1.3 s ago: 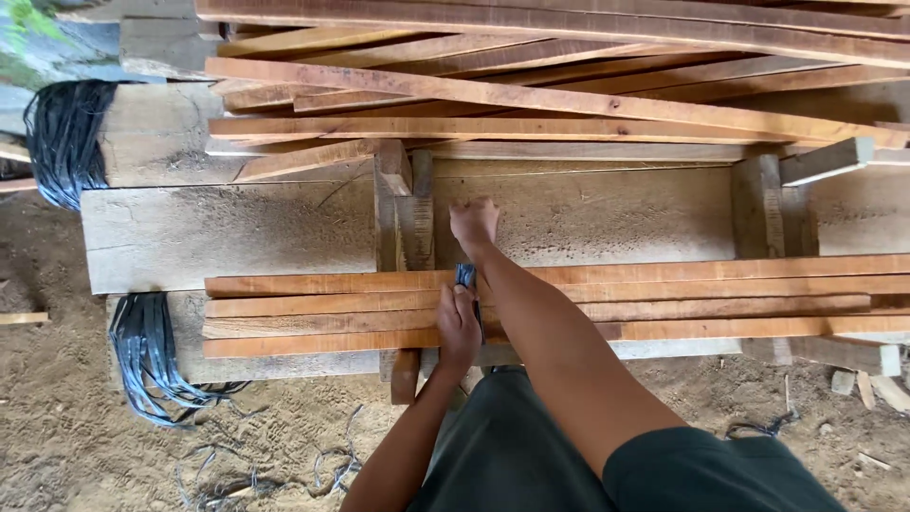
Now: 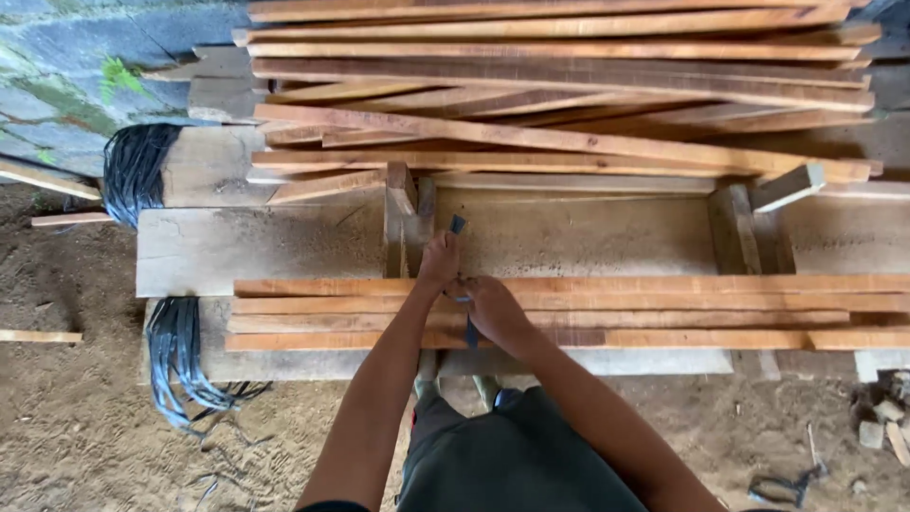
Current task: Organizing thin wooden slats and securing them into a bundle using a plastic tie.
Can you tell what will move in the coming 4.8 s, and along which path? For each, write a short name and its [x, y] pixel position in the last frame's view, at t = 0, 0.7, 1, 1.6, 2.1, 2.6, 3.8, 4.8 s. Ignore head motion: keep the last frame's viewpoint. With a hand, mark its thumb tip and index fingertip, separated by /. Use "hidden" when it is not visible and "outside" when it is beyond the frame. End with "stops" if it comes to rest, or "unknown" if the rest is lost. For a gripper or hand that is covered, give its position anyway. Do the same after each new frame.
black plastic tie: [466, 296] [467, 294] [466, 295] [468, 275] stops
left hand: [451, 246]/[453, 246] [471, 260]/[465, 284] [465, 253]/[469, 270] [467, 270]/[466, 264] [465, 273]/[463, 269] [463, 267]/[462, 268] [462, 279]/[443, 261] [456, 275]/[434, 273]
right hand: [466, 302]/[463, 289] [474, 298]/[465, 281] [476, 302]/[464, 287] [484, 259]/[475, 268] [441, 224]/[437, 225] [467, 282]/[466, 265] [474, 280]/[464, 273] [463, 277]/[470, 278]

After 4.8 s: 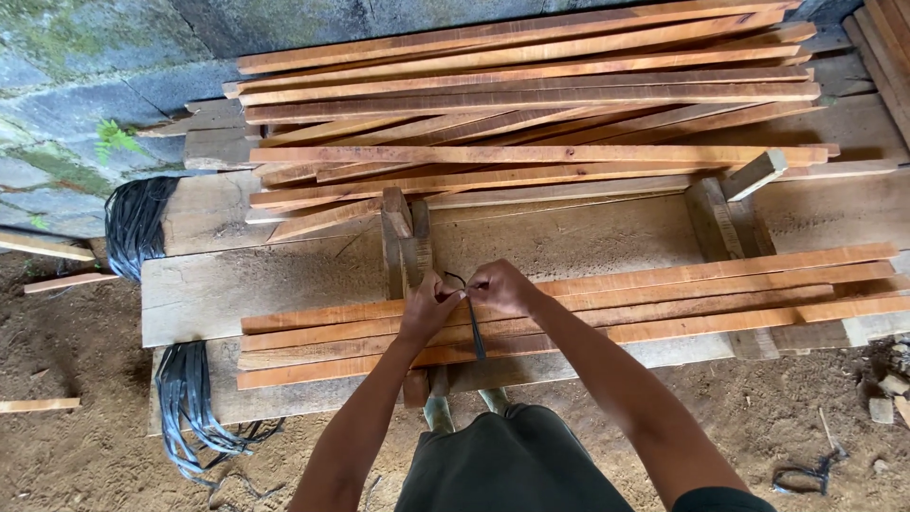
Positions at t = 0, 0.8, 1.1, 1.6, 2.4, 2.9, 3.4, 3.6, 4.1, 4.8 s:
bundle of thin wooden slats: [573, 313] [573, 313] [573, 313] [573, 313] [573, 313] [573, 313] [561, 314] [558, 317] [565, 316] [557, 321]
left hand: [459, 294]/[438, 294] [470, 301]/[461, 298] [467, 298]/[459, 301] [465, 307]/[456, 307] [458, 290]/[455, 308] [461, 299]/[457, 316] [375, 295]/[366, 305] [373, 299]/[368, 310] [373, 296]/[369, 304] [375, 367]/[351, 331]
right hand: [466, 295]/[473, 297] [470, 293]/[467, 296] [469, 292]/[468, 295] [472, 286]/[479, 283] [463, 272]/[475, 277] [468, 266]/[477, 270] [486, 276]/[509, 303] [482, 271]/[511, 290] [492, 264]/[509, 287] [489, 326]/[515, 294]

